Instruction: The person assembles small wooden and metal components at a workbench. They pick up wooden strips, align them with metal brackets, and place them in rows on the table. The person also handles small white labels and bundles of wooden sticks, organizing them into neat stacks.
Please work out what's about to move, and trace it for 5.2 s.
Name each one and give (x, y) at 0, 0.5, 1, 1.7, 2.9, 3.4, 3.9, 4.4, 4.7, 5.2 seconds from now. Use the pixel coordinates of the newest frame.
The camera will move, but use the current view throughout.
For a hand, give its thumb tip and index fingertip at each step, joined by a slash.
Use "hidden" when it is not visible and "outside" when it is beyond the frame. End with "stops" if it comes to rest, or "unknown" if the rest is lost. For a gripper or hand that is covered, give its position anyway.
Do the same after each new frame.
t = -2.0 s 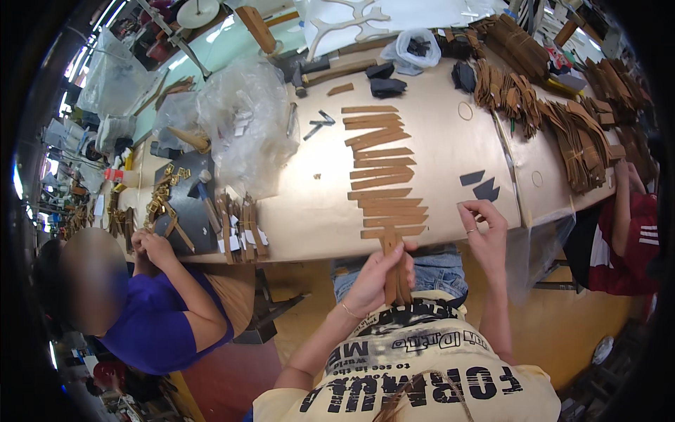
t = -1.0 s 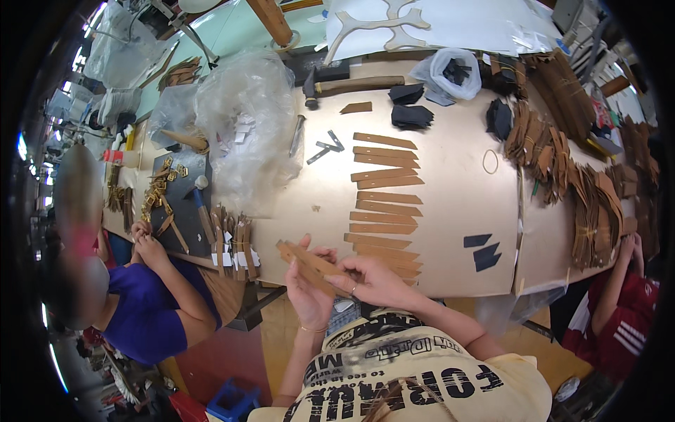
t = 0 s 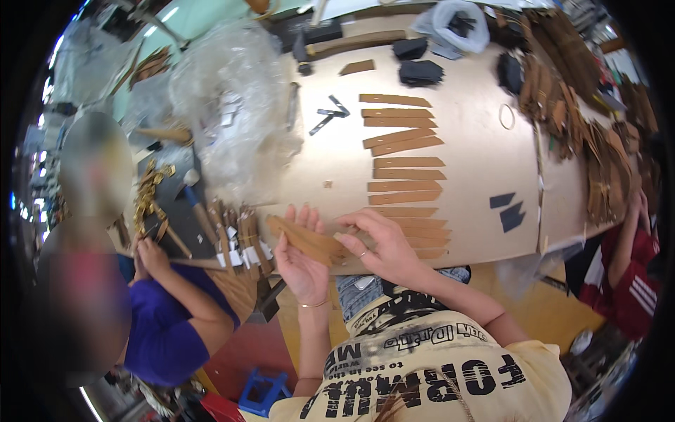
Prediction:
bunch of brown strips: (307, 241) (304, 247) (305, 244) (314, 242) (311, 239) (293, 260) (309, 253) (312, 244) (304, 257) (306, 258)
brown strip: hidden hidden hidden hidden hidden (300, 222) (302, 222) (285, 207) stops
left hand: (274, 232)/(289, 205) (277, 242)/(282, 217) (281, 241)/(284, 212) (290, 239)/(294, 208) (308, 229)/(299, 207) (273, 256)/(276, 234) (296, 248)/(290, 225) (310, 237)/(297, 214) (303, 245)/(287, 228) (294, 248)/(287, 227)
right hand: (343, 240)/(342, 218) (331, 250)/(335, 219) (370, 210)/(387, 170) (382, 190)/(397, 147) (334, 251)/(338, 230) (346, 205)/(352, 202) (355, 203)/(353, 193) (341, 247)/(347, 242) (342, 188)/(345, 182) (351, 172)/(351, 171)

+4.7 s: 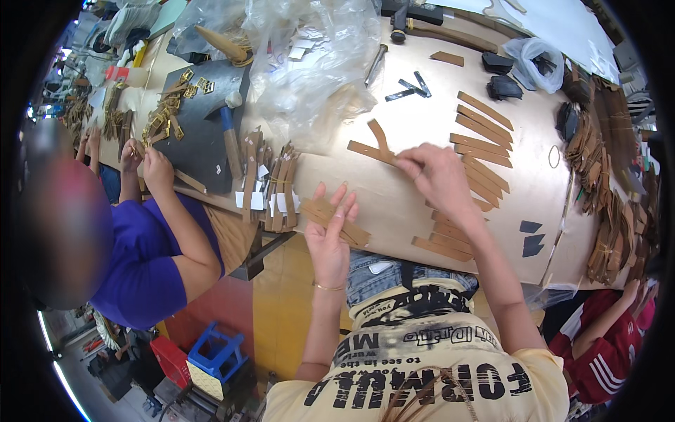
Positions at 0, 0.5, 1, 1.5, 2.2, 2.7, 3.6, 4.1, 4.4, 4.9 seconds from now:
bunch of brown strips: (334, 222) (337, 223) (339, 221) (341, 210) (343, 204) (352, 199) (352, 201) (362, 200) (386, 193) (361, 205)
brown strip: hidden hidden hidden hidden hidden (372, 169) (380, 154) (382, 133) (378, 140) (386, 141)
left hand: (340, 208)/(323, 186) (330, 209)/(325, 184) (329, 209)/(329, 181) (335, 198)/(324, 169) (334, 196)/(331, 169) (337, 182)/(337, 155) (336, 194)/(342, 166) (359, 205)/(355, 173) (377, 205)/(378, 170) (363, 196)/(365, 171)
right hand: (402, 163)/(404, 159) (412, 152)/(410, 151) (410, 151)/(409, 150) (397, 164)/(406, 155) (376, 216)/(371, 204) (388, 190)/(387, 189) (382, 184)/(382, 186) (396, 133)/(401, 136) (398, 139)/(402, 141) (442, 159)/(440, 152)

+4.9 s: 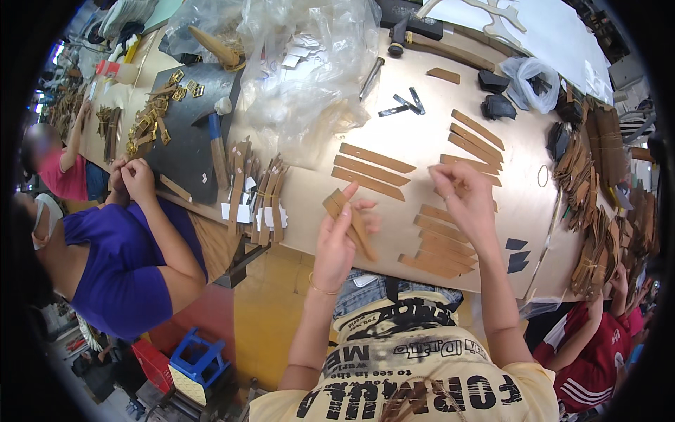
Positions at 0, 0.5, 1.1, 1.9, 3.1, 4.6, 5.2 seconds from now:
bunch of brown strips: (349, 220) (344, 229) (312, 238) (326, 219) (332, 232) hidden hidden
brown strip: hidden hidden (339, 221) (379, 139) (385, 143) stops
brown strip: hidden hidden hidden hidden hidden (340, 242) (363, 214)
left hand: (351, 212)/(353, 186) (333, 210)/(334, 182) (301, 222)/(303, 197) (295, 202)/(310, 173) (305, 216)/(314, 186) (333, 240)/(315, 212) (348, 208)/(323, 180)
right hand: (432, 178)/(430, 170) (376, 236)/(370, 237) (369, 223)/(372, 223) (399, 143)/(403, 146) (358, 236)/(363, 235) (359, 261)/(355, 245) (393, 223)/(393, 209)

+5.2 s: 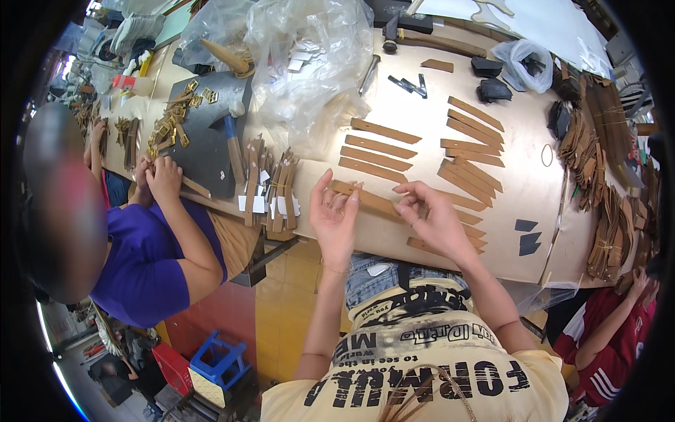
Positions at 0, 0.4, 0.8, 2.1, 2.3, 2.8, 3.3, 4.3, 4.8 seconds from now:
brown strip: (369, 198) (387, 135) (391, 116) stops
metal punch rod: (368, 76) (368, 76) (367, 76) (351, 65) stops
row of brown strips: (464, 197) (464, 197) (464, 197) (464, 197) (464, 197) (464, 197) (464, 197) (454, 202) (452, 207)
left hand: (356, 195)/(332, 170) (367, 135)/(355, 115) (352, 105)/(352, 91) unknown
right hand: (399, 207)/(399, 194) (417, 141)/(422, 138) (421, 119)/(419, 120) (404, 130)/(396, 121) (412, 122)/(404, 109) (554, 146)/(557, 128) (522, 212)/(525, 200) (461, 188)/(467, 166) (460, 196)/(466, 170)

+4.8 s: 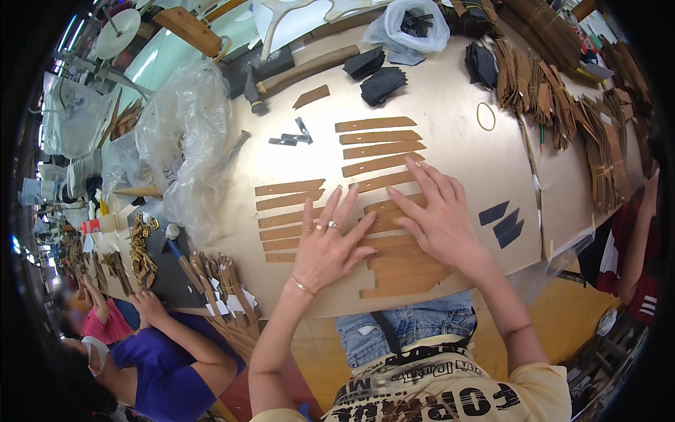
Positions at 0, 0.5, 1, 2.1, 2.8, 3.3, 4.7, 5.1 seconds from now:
right hand: (401, 222)/(394, 191) (392, 250)/(386, 217) (393, 249)/(383, 219) (445, 288)/(441, 269) (412, 262)/(403, 228) (413, 254)/(404, 217) (434, 297)/(432, 274) (432, 300)/(431, 275)

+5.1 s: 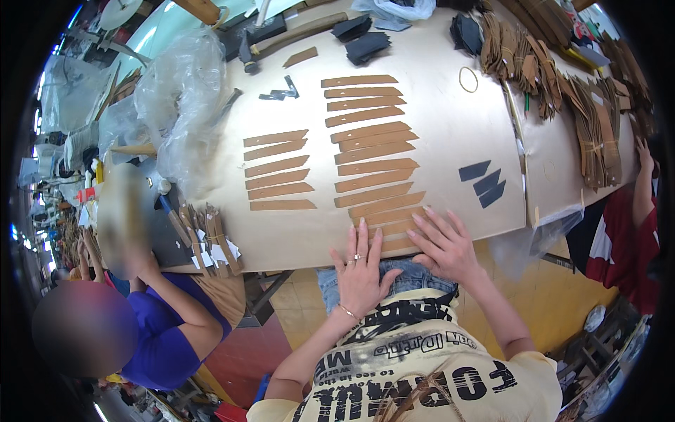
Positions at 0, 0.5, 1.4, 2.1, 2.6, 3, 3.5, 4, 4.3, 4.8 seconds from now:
small dark metal bracket: (283, 93) (283, 93) (283, 93) (283, 93) (283, 93) (283, 93) (288, 93) (264, 100) (244, 103) (234, 106)
small plastic bag of metal brackets: (398, 11) (398, 11) (398, 11) (401, 10) (400, 11) outside outside stops
left hand: (399, 269)/(376, 231) (220, 152)/(213, 138) (180, 170)/(172, 157) (237, 200)/(227, 186) (313, 159)/(286, 128) (322, 182)/(291, 150) (309, 176)/(280, 149) (267, 108)/(272, 101) (261, 126)/(254, 111) (265, 135)/(258, 113)
right hand: (413, 259)/(412, 233) (447, 196)/(445, 178) (395, 39)/(394, 25) outside (418, 1)/outside (383, 8)/(384, 0) (307, 95)/(314, 90) (292, 103)/(294, 102) (276, 121)/(277, 114) (272, 127)/(271, 119)

